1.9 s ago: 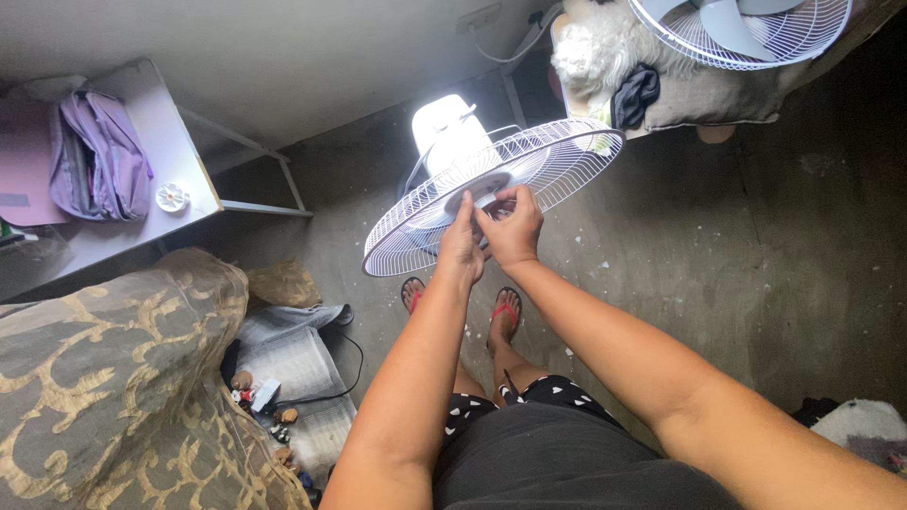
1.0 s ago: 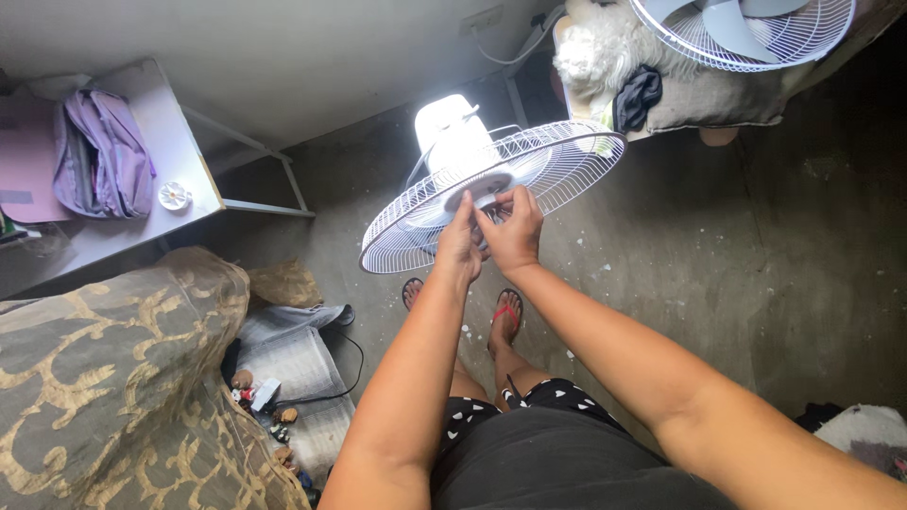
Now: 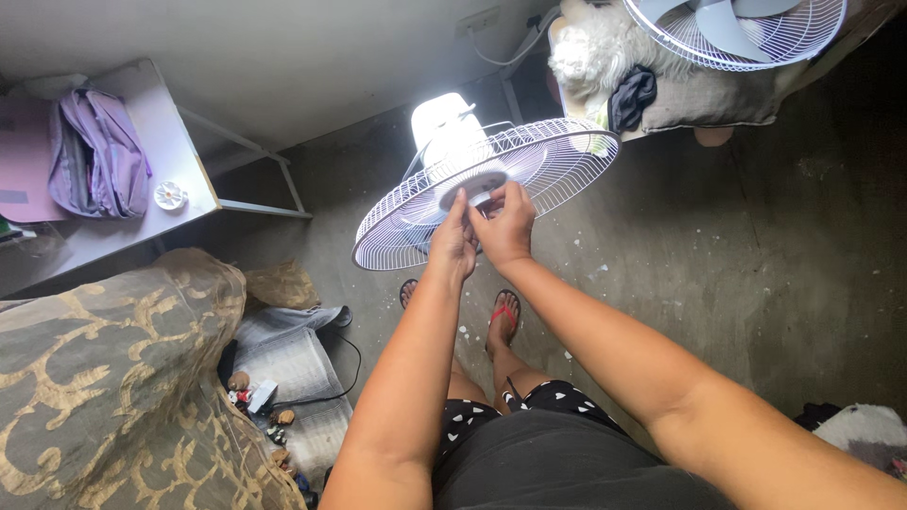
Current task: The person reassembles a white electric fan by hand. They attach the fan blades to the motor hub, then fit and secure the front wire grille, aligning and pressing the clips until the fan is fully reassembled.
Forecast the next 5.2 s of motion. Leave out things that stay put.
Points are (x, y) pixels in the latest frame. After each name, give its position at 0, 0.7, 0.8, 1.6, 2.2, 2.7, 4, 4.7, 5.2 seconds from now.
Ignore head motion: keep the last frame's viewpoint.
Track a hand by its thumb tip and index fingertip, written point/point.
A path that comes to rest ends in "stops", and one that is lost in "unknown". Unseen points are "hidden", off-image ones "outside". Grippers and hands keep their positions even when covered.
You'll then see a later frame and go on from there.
right hand: (468, 207)/(493, 198) (471, 209)/(496, 200) (470, 208)/(496, 201) (514, 241)/(500, 207) (523, 242)/(518, 215) (519, 242)/(504, 207) (513, 235)/(493, 202) (495, 227)/(481, 187) (476, 210)/(494, 201)

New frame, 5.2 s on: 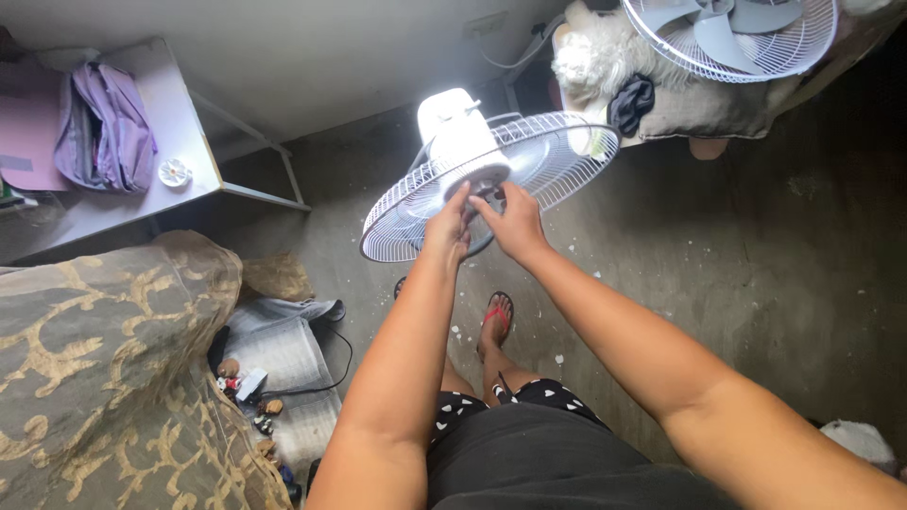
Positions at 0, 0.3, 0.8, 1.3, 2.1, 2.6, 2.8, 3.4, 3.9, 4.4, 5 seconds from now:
left hand: (467, 184)/(467, 195) (464, 181)/(466, 192) (464, 180)/(464, 189) (464, 178)/(465, 186) (478, 195)/(478, 195) (461, 200)/(470, 202) (464, 197)/(462, 208) (458, 200)/(468, 204) (468, 190)/(469, 200) (487, 201)/(480, 195) (465, 200)/(469, 204)
right hand: (479, 204)/(497, 196) (485, 188)/(492, 195) (475, 191)/(495, 193) (493, 174)/(480, 201) (499, 186)/(483, 196) (482, 186)/(497, 194) (485, 186)/(493, 195) (491, 180)/(501, 191) (487, 183)/(496, 190) (491, 192)/(476, 194) (479, 182)/(495, 189)

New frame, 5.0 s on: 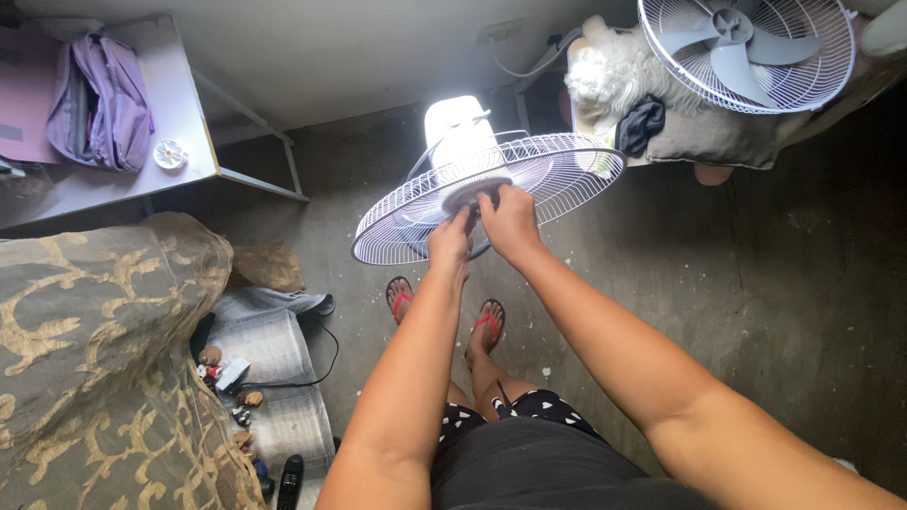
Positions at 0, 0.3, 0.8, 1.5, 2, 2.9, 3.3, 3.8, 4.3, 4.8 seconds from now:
left hand: (465, 209)/(468, 213) (468, 206)/(463, 214) (492, 201)/(478, 203) (462, 203)/(473, 215) (467, 201)/(457, 215) (472, 201)/(464, 214) (458, 210)/(477, 209) (465, 208)/(480, 207) (468, 207)/(476, 215) (471, 201)/(469, 217)
right hand: (480, 194)/(496, 203) (486, 193)/(496, 203) (494, 203)/(478, 205) (474, 194)/(493, 199) (484, 188)/(495, 199) (493, 192)/(482, 208) (463, 202)/(494, 195) (465, 204)/(497, 193) (474, 200)/(497, 197) (477, 197)/(493, 204)

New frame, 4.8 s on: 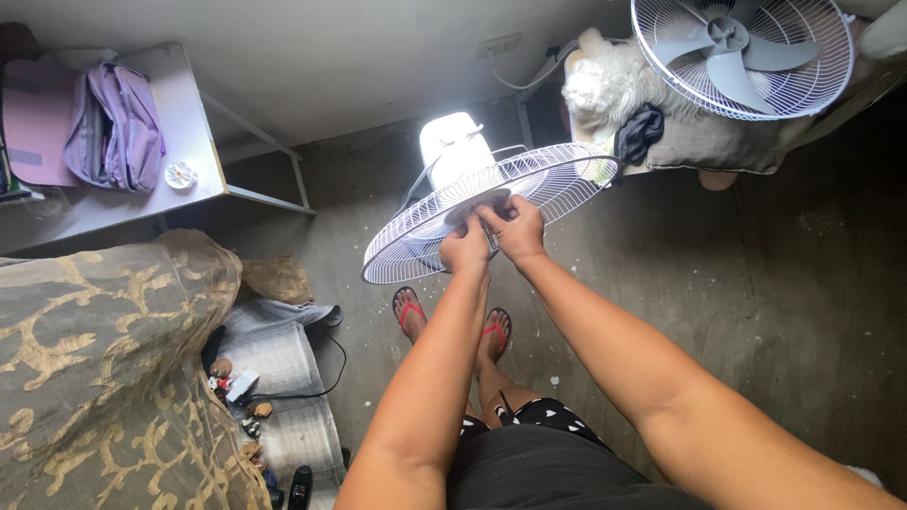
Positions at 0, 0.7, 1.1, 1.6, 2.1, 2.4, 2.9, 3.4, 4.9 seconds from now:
gray five-blade fan propeller: (726, 35) (726, 35) (726, 35) (726, 35) (778, 43) (844, 8) (726, 197) (621, 311) (501, 271)
left hand: (474, 211)/(472, 226) (581, 212)/(569, 211) (772, 151)/(757, 159) (820, 75)/(806, 90) (780, 66)/(757, 81) (832, 33)/(790, 47) (686, 206)/(690, 199) (562, 307)/(571, 301) (487, 241)/(487, 247)
right hand: (479, 209)/(494, 215) (597, 196)/(593, 194) (784, 158)/(760, 159) (815, 102)/(811, 107) (781, 97)/(783, 96) (852, 91)/(868, 76) (789, 193)/(748, 178) (655, 302)/(615, 289) (518, 264)/(503, 258)

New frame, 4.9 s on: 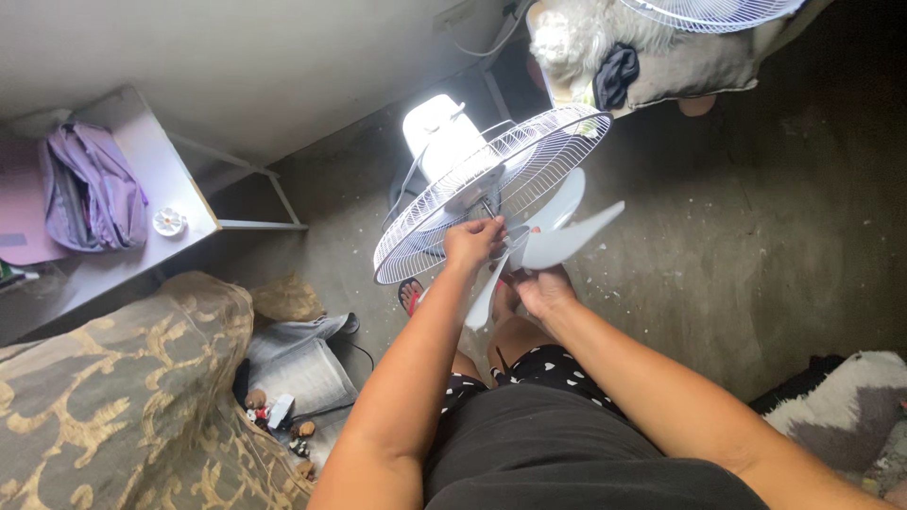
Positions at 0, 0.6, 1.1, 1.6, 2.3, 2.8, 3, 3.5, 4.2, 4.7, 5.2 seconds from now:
gray five-blade fan propeller: (527, 246) (530, 232) (514, 231) (502, 225) (493, 220) stops
small white blade cap: (170, 222) (170, 222) (170, 222) (170, 222) (170, 222) (170, 222) (170, 222) (170, 222) (198, 203) (368, 214) (546, 269)
left hand: (500, 220)/(500, 225) (499, 215)/(504, 231) (443, 121)/(416, 93) (467, 136)/(442, 105) (448, 130)/(410, 89) (324, 245)/(308, 231) (290, 288)/(281, 275) (218, 243)/(204, 233) (202, 204)/(172, 194) (372, 243)/(345, 218) (524, 303)/(500, 271)
right hand: (539, 235)/(520, 233) (531, 225)/(516, 228) (527, 227)/(511, 233) (524, 228)/(515, 228) (546, 233)/(518, 252) (421, 310)/(420, 334) (335, 312)/(333, 331) (227, 242)/(235, 245) (224, 208)/(237, 198) (361, 242)/(376, 210) (543, 278)/(557, 265)

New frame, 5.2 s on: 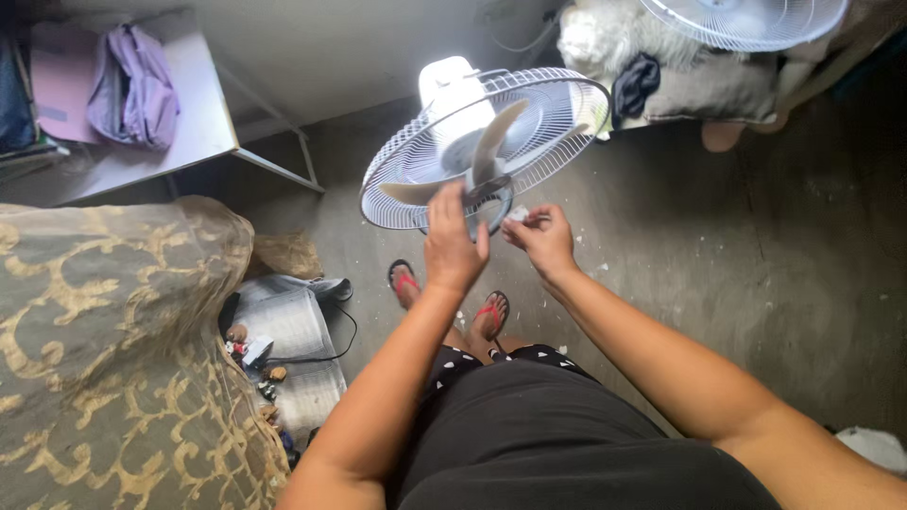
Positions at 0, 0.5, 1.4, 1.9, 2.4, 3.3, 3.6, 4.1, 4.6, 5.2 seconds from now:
small white blade cap: (517, 215) (502, 197) (488, 191) stops
left hand: (482, 225)/(462, 184) (472, 199)/(481, 180) (483, 196)/(491, 160) (491, 198)/(489, 161) (489, 202)/(489, 164) (472, 195)/(491, 163) (472, 194)/(488, 163) (478, 191)/(491, 163) (478, 206)/(489, 168) (490, 201)/(488, 169)
right hand: (512, 221)/(529, 213) (490, 196)/(508, 193) (484, 208)/(492, 197) (507, 204)/(510, 198) (506, 206)/(509, 199) (506, 191)/(481, 200) (497, 192)/(488, 199) (482, 196)/(500, 194) (508, 193)/(496, 199) (499, 209)/(494, 197)

